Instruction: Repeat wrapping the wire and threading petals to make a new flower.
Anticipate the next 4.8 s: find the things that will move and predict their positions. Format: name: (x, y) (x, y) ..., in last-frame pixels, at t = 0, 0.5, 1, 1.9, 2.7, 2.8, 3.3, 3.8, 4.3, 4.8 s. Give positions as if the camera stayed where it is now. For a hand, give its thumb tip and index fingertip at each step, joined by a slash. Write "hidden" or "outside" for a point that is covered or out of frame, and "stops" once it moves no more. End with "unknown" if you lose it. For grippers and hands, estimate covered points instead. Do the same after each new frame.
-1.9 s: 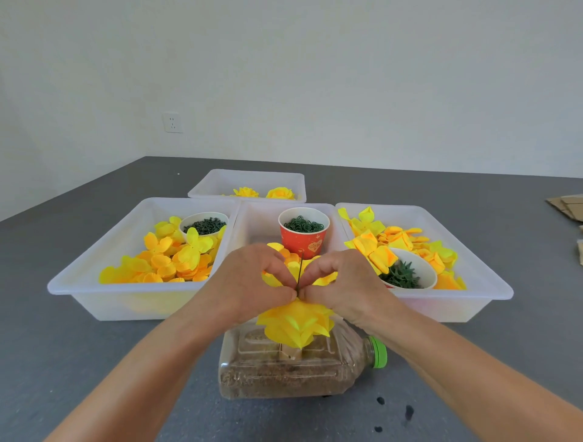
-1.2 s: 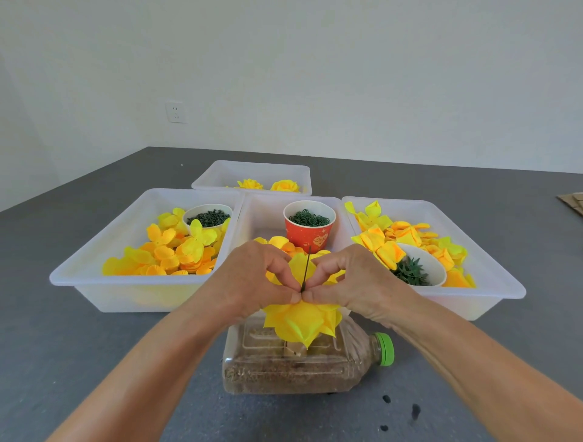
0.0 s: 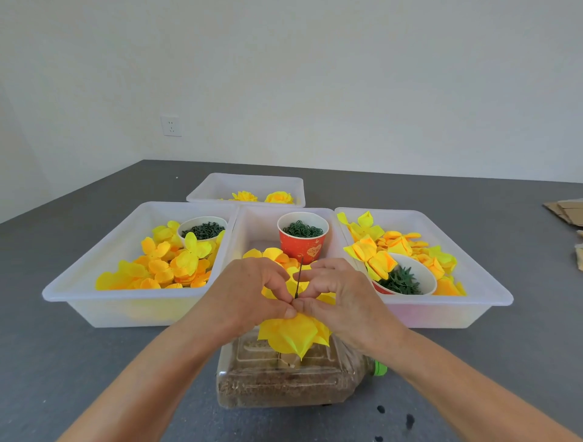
left hand: (297, 312)/(297, 304) (295, 311)/(294, 303) (288, 311)/(296, 299) (302, 326)/(302, 292) (293, 321)/(295, 299) (294, 320)/(294, 298) (294, 321)/(295, 301) (291, 319)/(296, 297) (279, 310)/(280, 276) (308, 314)/(307, 298)
right hand: (291, 307)/(292, 310) (288, 304)/(292, 308) (293, 304)/(291, 306) (292, 313)/(289, 300) (290, 315)/(293, 309) (290, 316)/(292, 308) (288, 309)/(294, 310) (293, 310)/(291, 303) (293, 306)/(291, 298) (384, 250)/(384, 247)

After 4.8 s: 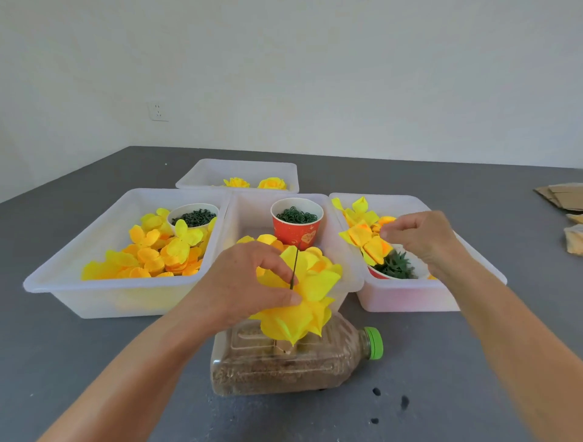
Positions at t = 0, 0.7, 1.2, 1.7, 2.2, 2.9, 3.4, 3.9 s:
green star-shaped calyx: hidden hidden (402, 233) (330, 225) (302, 233) (299, 249) (296, 250) (297, 259)
left hand: (304, 301)/(303, 284) (298, 288)/(300, 279) (300, 285)/(302, 276) (282, 225)/(286, 222) (305, 218)/(301, 225) (294, 238)/(292, 246) (288, 241)/(285, 242) (292, 251)/(286, 249)
right hand: (380, 235)/(380, 231) (399, 266)/(404, 270) (407, 238)/(405, 232) (342, 233)/(333, 226) (315, 238)/(305, 230) (298, 247)/(292, 239) (297, 247)/(291, 241) (298, 258)/(290, 251)

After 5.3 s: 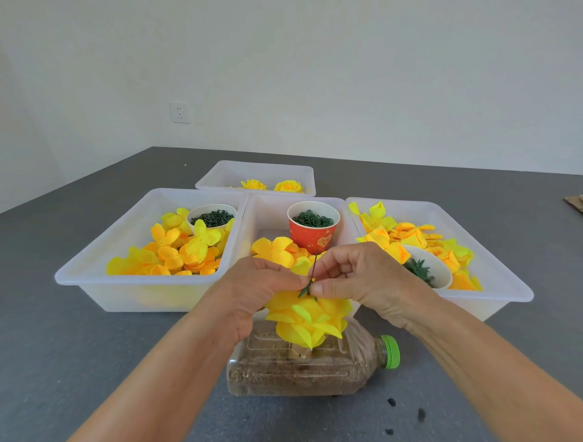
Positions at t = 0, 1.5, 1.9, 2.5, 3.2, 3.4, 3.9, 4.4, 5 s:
left hand: (308, 278)/(301, 279) (305, 288)/(305, 286) (302, 284)/(301, 278) (301, 293)/(300, 292) (311, 289)/(313, 283) (307, 293)/(311, 287) (308, 287)/(310, 286) (309, 294)/(310, 290) (308, 299)/(308, 299)
right hand: (308, 293)/(305, 278) (312, 290)/(300, 280) (312, 294)/(303, 282) (310, 293)/(299, 283) (305, 298)/(309, 291) (304, 297)/(308, 293) (305, 295)/(305, 292) (301, 298)/(307, 298) (301, 296)/(305, 297)

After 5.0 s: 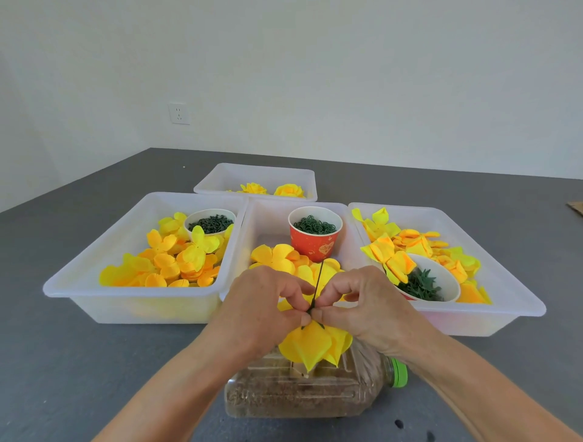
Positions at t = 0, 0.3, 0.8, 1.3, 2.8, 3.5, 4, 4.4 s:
yellow fabric rose: (315, 333) (314, 333) (314, 335) (313, 336) (309, 328) (307, 332) (300, 324) (302, 318)
left hand: (311, 315)/(312, 315) (311, 313)/(314, 311) (309, 311)/(313, 299) (310, 317)/(315, 307) (310, 323)/(312, 305) (309, 321)/(306, 301) (259, 341)/(276, 314) (318, 353)/(314, 332)
right hand: (303, 312)/(308, 313) (304, 311)/(309, 316) (300, 308)/(306, 304) (302, 309)/(311, 315) (306, 309)/(313, 320) (300, 304)/(306, 315) (304, 296)/(310, 310) (306, 290)/(312, 302)

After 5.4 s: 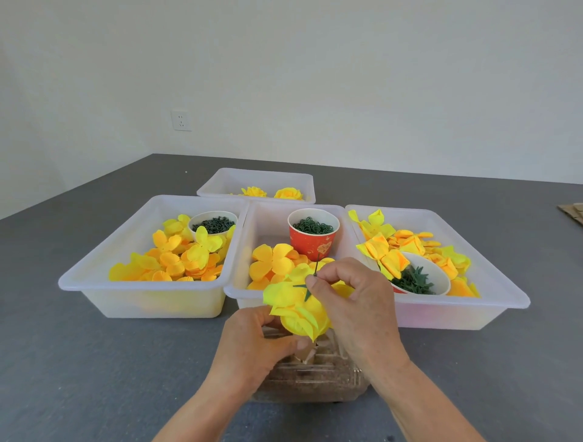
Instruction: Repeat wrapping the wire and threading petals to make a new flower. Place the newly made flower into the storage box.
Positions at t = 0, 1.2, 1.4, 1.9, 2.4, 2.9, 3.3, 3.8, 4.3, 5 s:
yellow fabric rose: (301, 303) (326, 241) (338, 227) (354, 218) (358, 208) (332, 197) (316, 200) (308, 198) (309, 200) (305, 209)
left hand: (311, 342)/(309, 326) (311, 342)/(301, 334) (314, 343)/(299, 332) (309, 341)/(300, 331) (332, 186)/(334, 202) (315, 181)/(316, 180) (306, 181)/(305, 184) (290, 174)/(298, 187) (288, 185)/(289, 198) (286, 203)/(291, 205)
right hand: (303, 278)/(310, 290) (330, 218)/(333, 224) (345, 221)/(347, 219) (360, 214)/(353, 219) (356, 200)/(334, 198) (333, 211)/(320, 204) (319, 215)/(307, 210) (311, 207)/(307, 201) (312, 211)/(307, 209) (306, 220)/(306, 220)

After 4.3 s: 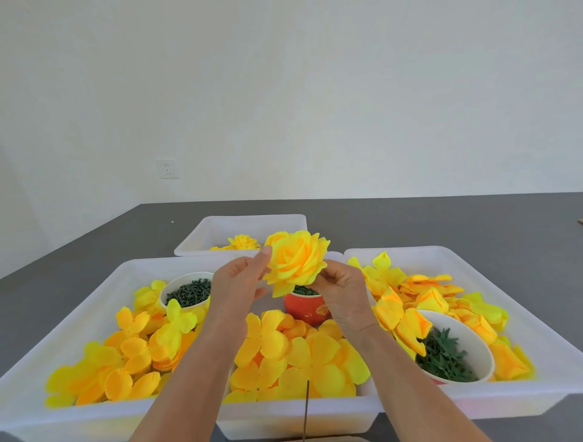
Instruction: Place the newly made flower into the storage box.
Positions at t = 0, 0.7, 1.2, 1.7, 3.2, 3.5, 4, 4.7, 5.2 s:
yellow fabric rose: (296, 262) (293, 271) (296, 268) (291, 271) (294, 269) (303, 262) (301, 267) (288, 286) (298, 273)
left hand: (267, 246)/(271, 262) (269, 266)/(275, 268) (269, 266)/(276, 270) (261, 257)/(272, 267) (261, 264)/(273, 273) (269, 264)/(272, 276) (274, 271)/(286, 284) (260, 271)/(268, 267) (264, 272)/(268, 276)
right hand: (302, 273)/(295, 273) (296, 283)/(295, 286) (298, 280)/(295, 280) (295, 281)/(291, 284) (292, 285)/(292, 280) (300, 274)/(301, 271) (303, 279)/(302, 282) (282, 310)/(283, 301) (295, 279)/(297, 281)

